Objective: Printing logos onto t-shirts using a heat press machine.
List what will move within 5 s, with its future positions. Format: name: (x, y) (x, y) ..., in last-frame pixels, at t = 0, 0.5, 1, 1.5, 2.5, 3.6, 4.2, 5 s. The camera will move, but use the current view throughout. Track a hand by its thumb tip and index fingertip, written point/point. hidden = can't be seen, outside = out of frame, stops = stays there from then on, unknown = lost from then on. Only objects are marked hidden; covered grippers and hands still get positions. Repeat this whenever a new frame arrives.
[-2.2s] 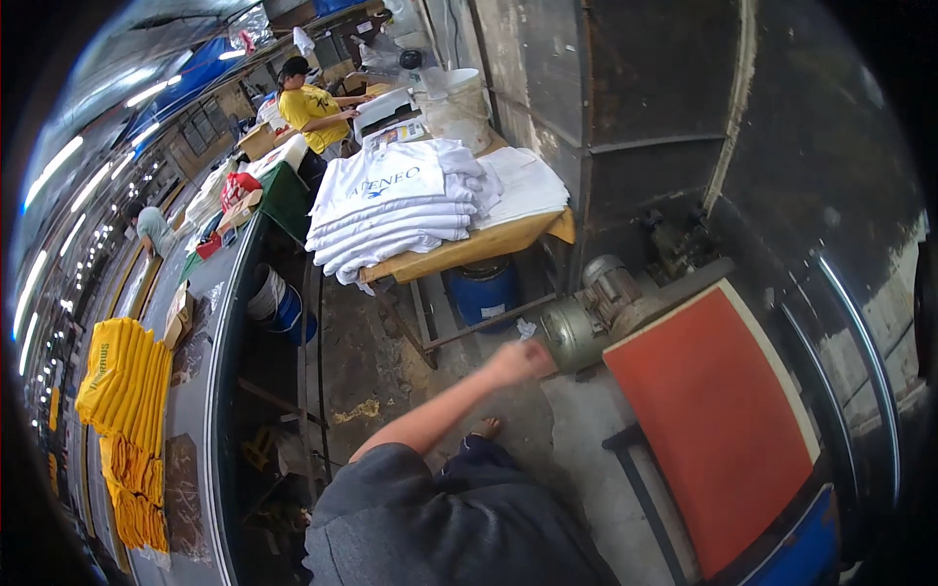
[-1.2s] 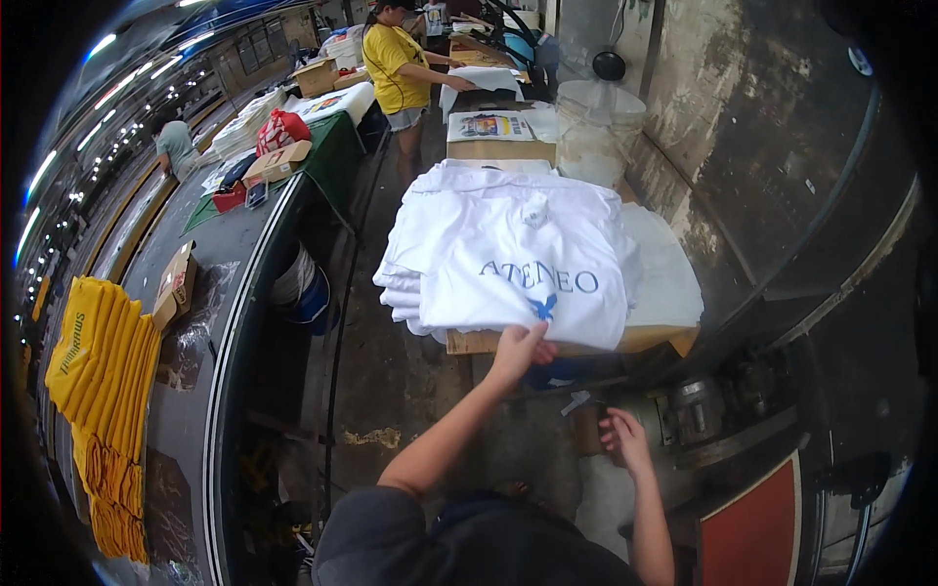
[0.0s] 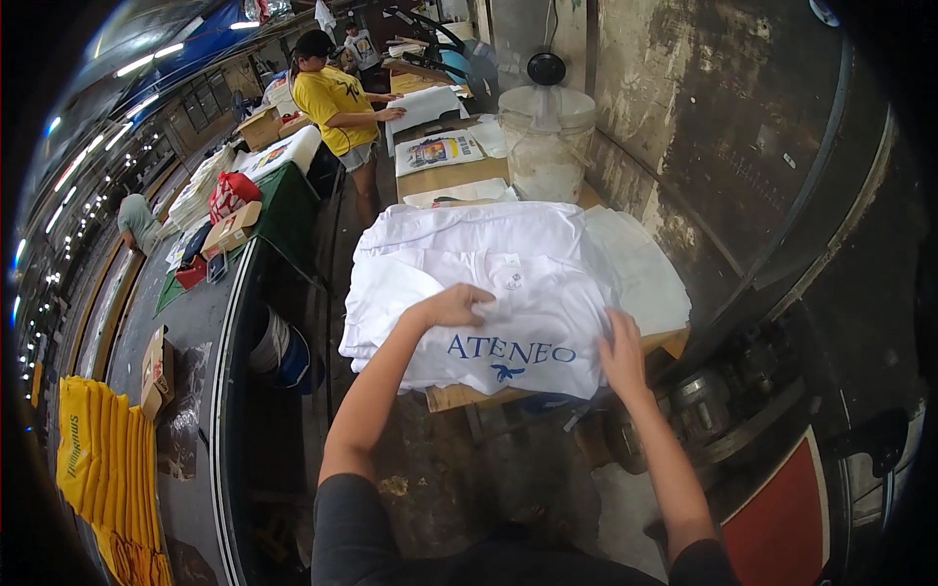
white ATENEO t-shirt: (510, 340) (465, 330) (497, 251) (552, 294) (588, 326) stops
white ATENEO t-shirt: hidden (551, 335) (645, 455) (711, 558) (718, 569) (758, 548) (762, 555) (769, 551)
left hand: (481, 322)/(491, 311) (482, 268)/(472, 261) (381, 151)/(376, 161) (555, 236)/(549, 208) (758, 433)/(763, 428) (736, 527)/(730, 521) (779, 504)/(785, 492) (800, 506)/(815, 491)
right hand: (607, 338)/(611, 312) (599, 357)/(591, 345) (738, 551)/(750, 540) (757, 533)/(759, 534) unknown

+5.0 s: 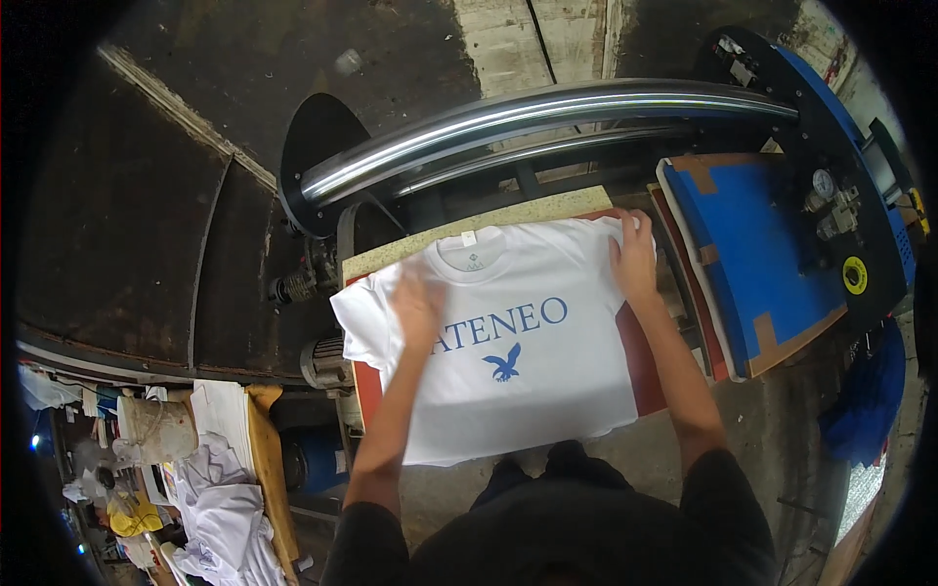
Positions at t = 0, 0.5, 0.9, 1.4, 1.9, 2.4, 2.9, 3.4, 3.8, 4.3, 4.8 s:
white ATENEO t-shirt: (498, 340) (498, 334) (501, 334) (516, 380) stops
blue sliding heat press head: (806, 234) (806, 234) (804, 220) (791, 229) (707, 240) (593, 241) (496, 215) stops
left hand: (439, 291)/(422, 266) (511, 336)/(494, 307) (460, 344)/(437, 323) (384, 358)/(367, 344) (385, 482)/(384, 483) (415, 500)/(417, 498) (424, 510)/(424, 503) (435, 494)/(436, 487) (513, 487)/(514, 481) (586, 483)/(582, 479) (676, 469)/(669, 467)
right hand: (622, 241)/(625, 217) (865, 352)/(885, 342) (859, 338)/(869, 319) (849, 362)/(856, 343) (791, 437)/(794, 420) (705, 478)/(753, 463) (614, 488)/(696, 469) (575, 503)/(655, 492) (610, 554)/(644, 542) (730, 575)/(741, 564) (763, 537)/(771, 525)

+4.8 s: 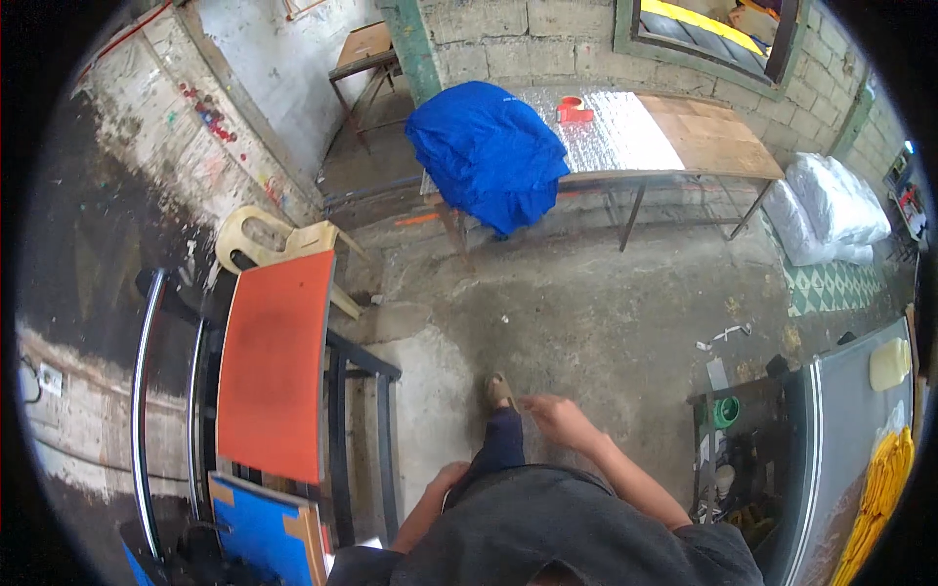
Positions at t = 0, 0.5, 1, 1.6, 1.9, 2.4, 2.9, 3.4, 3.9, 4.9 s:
bunch of blue t-shirts: (487, 154) (487, 154) (481, 150) (460, 134) (452, 156) (393, 92) (485, 144) (482, 155) (482, 151) (476, 146)
left hand: (470, 467)/(472, 468) (412, 358)/(415, 363) (457, 276)/(462, 284) (458, 150)/(477, 150) (430, 160)/(442, 165) (363, 45)/(360, 57) (424, 160)/(425, 178) (427, 162)/(415, 186) (412, 184)/(418, 203) (446, 183)/(447, 194)
right hand: (538, 413)/(527, 400) (529, 202)/(527, 185) (546, 145)/(566, 144) (493, 116)/(484, 118) (504, 119)/(496, 144) (462, 28)/(457, 28) (546, 133)/(549, 142) (523, 112)/(534, 105) (540, 122)/(529, 119) (534, 98)/(533, 96)

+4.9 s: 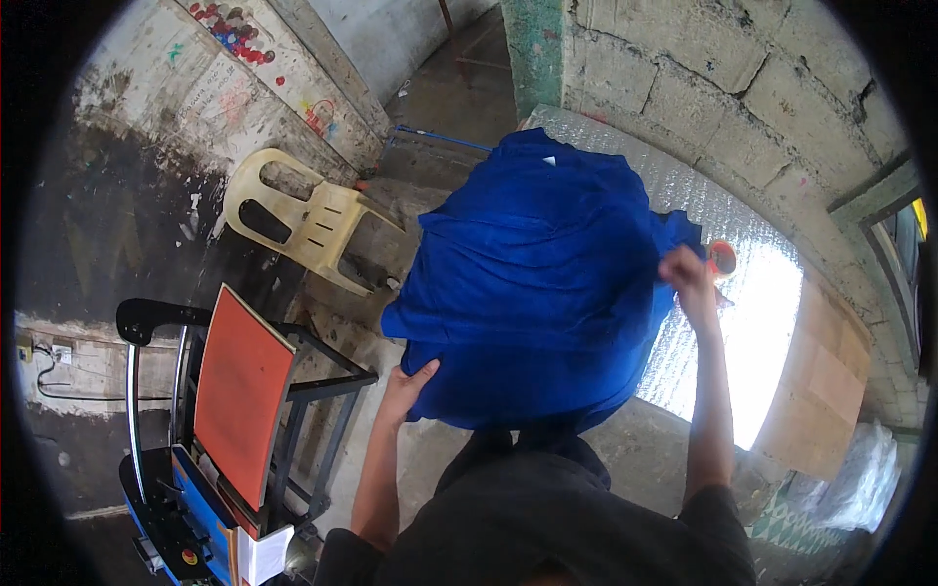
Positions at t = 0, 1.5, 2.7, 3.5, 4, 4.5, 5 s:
white ATENEO t-shirt: (267, 554) (267, 554) (263, 561) outside outside outside outside
bunch of blue t-shirts: (528, 286) (568, 270) stops
left hand: (431, 365)/(434, 365) (449, 482)/(449, 480) outside outside unknown
right hand: (661, 280)/(661, 275) (514, 419)/(503, 408) (270, 538)/(272, 528) outside outside outside outside

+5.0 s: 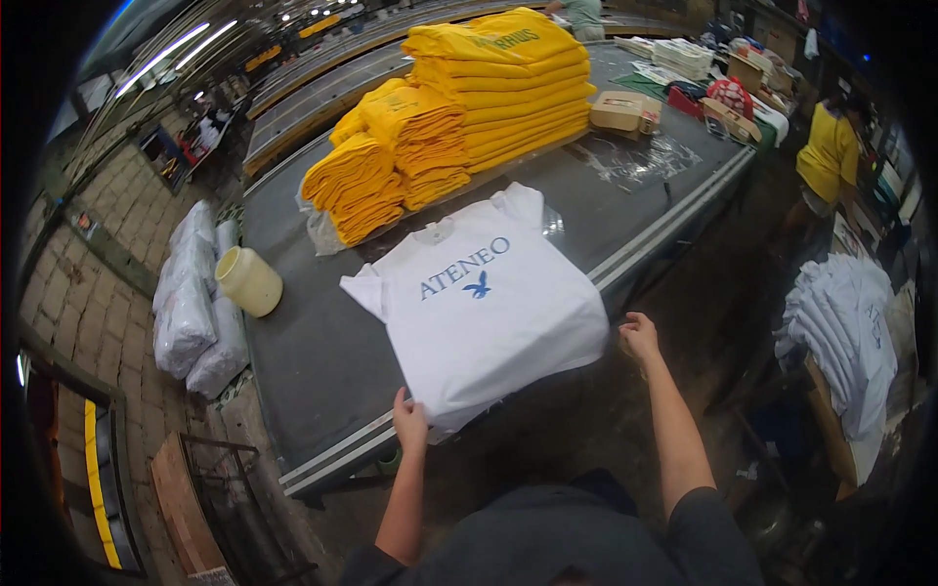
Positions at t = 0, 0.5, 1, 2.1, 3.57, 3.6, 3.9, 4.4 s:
white ATENEO t-shirt: (862, 325) (862, 325) (862, 325) (831, 483) hidden hidden hidden hidden
white ATENEO t-shirt: (484, 305) (510, 395) stops
left hand: (420, 404)/(403, 387) (619, 325)/(620, 307) (842, 305)/(846, 296) (874, 445)/(877, 452) unknown
right hand: (623, 330)/(628, 316) (677, 430)/(674, 424) (739, 566)/(739, 564) (857, 445)/(869, 466) unknown

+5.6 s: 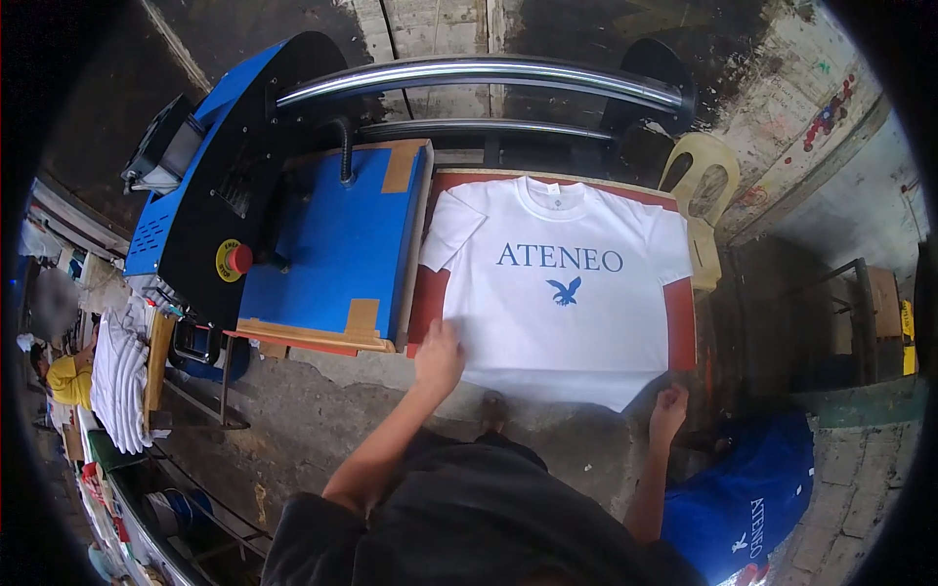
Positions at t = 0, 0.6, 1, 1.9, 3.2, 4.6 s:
white ATENEO t-shirt: (557, 290) (553, 281) (504, 419) stops
blue sliding heat press head: (271, 220) (271, 220) (271, 220) (236, 226) (502, 250) (553, 234)
left hand: (461, 342)/(452, 329) (473, 246)/(444, 225) (464, 393)/(463, 362) (330, 489)/(332, 483) (455, 459)/(450, 452) (442, 450)/(440, 447)
right hand: (663, 393)/(672, 385) (662, 396)/(666, 383) (500, 264)/(493, 248) (195, 339)/(194, 324) (442, 392)/(471, 402) (675, 327)/(718, 305)

